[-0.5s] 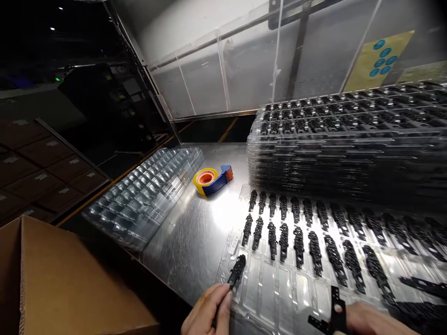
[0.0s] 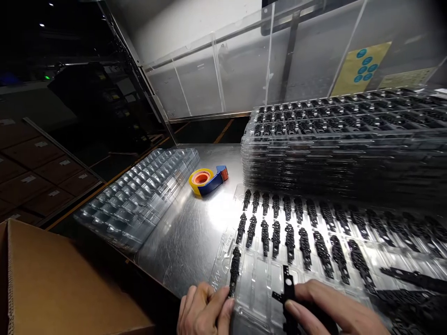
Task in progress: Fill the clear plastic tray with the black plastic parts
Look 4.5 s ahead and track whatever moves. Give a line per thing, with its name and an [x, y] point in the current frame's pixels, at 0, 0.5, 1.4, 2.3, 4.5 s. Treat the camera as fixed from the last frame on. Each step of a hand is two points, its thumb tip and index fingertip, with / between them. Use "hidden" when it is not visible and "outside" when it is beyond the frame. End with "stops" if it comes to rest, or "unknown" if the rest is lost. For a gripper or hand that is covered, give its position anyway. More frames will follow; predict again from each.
black plastic part: hidden hidden [253, 288] [265, 278] [265, 278]
black plastic part: hidden hidden hidden [275, 296] [287, 289]

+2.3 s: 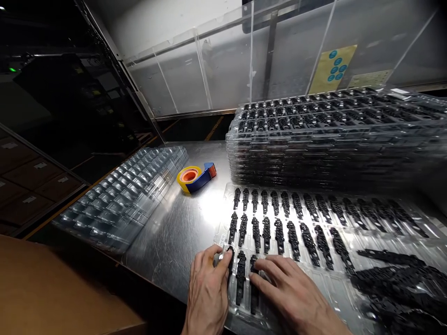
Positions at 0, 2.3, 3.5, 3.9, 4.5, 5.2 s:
black plastic part: [254, 281] [265, 273] stops
black plastic part: hidden hidden hidden [271, 273] [282, 274] [282, 278]
black plastic part: hidden hidden hidden [305, 280] [294, 285] [297, 286]

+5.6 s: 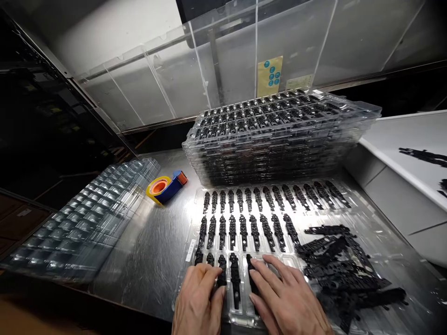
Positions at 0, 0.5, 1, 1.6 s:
black plastic part: [251, 274] [248, 265] [245, 269] [249, 272]
left hand: [217, 286]/[222, 272] [222, 291]/[228, 277] [227, 273]/[239, 257] [226, 275]/[241, 260]
right hand: [259, 288]/[251, 273] [259, 283]/[251, 276] [257, 284]/[247, 276] [251, 273]/[245, 266]

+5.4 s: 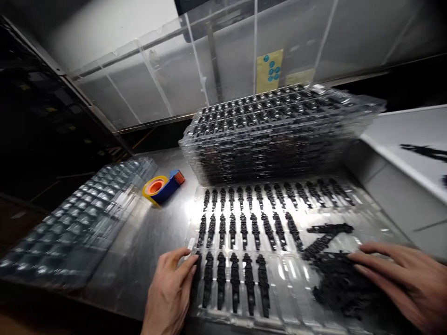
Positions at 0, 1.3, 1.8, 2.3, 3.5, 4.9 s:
black plastic part: hidden [270, 277] [290, 300] [290, 293] [285, 275] hidden
black plastic part: hidden hidden [326, 311] [307, 294] [299, 269] hidden
bunch of black plastic parts: hidden [381, 269] [381, 269] [381, 269] [384, 275] [355, 223]
black plastic part: [330, 228] [330, 228] [330, 228] [330, 228] [330, 228] [348, 227]
left hand: [191, 267]/[197, 257] [245, 264]/[262, 265] [276, 268]/[287, 287] [271, 280]/[285, 272] [372, 323]/[370, 295] [330, 227]/[322, 227]

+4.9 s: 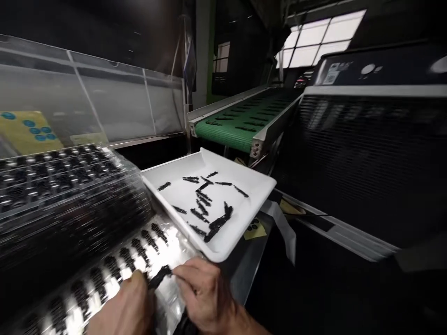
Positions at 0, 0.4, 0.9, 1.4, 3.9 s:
bunch of black plastic parts: [148, 281] [102, 306] outside outside outside
black plastic part: [162, 274] [160, 271] [141, 292] hidden hidden
left hand: [148, 289]/[147, 292] [117, 307]/[115, 321] outside outside outside
right hand: [183, 279]/[172, 273] [171, 278]/[158, 275] [147, 311]/[139, 313] outside outside

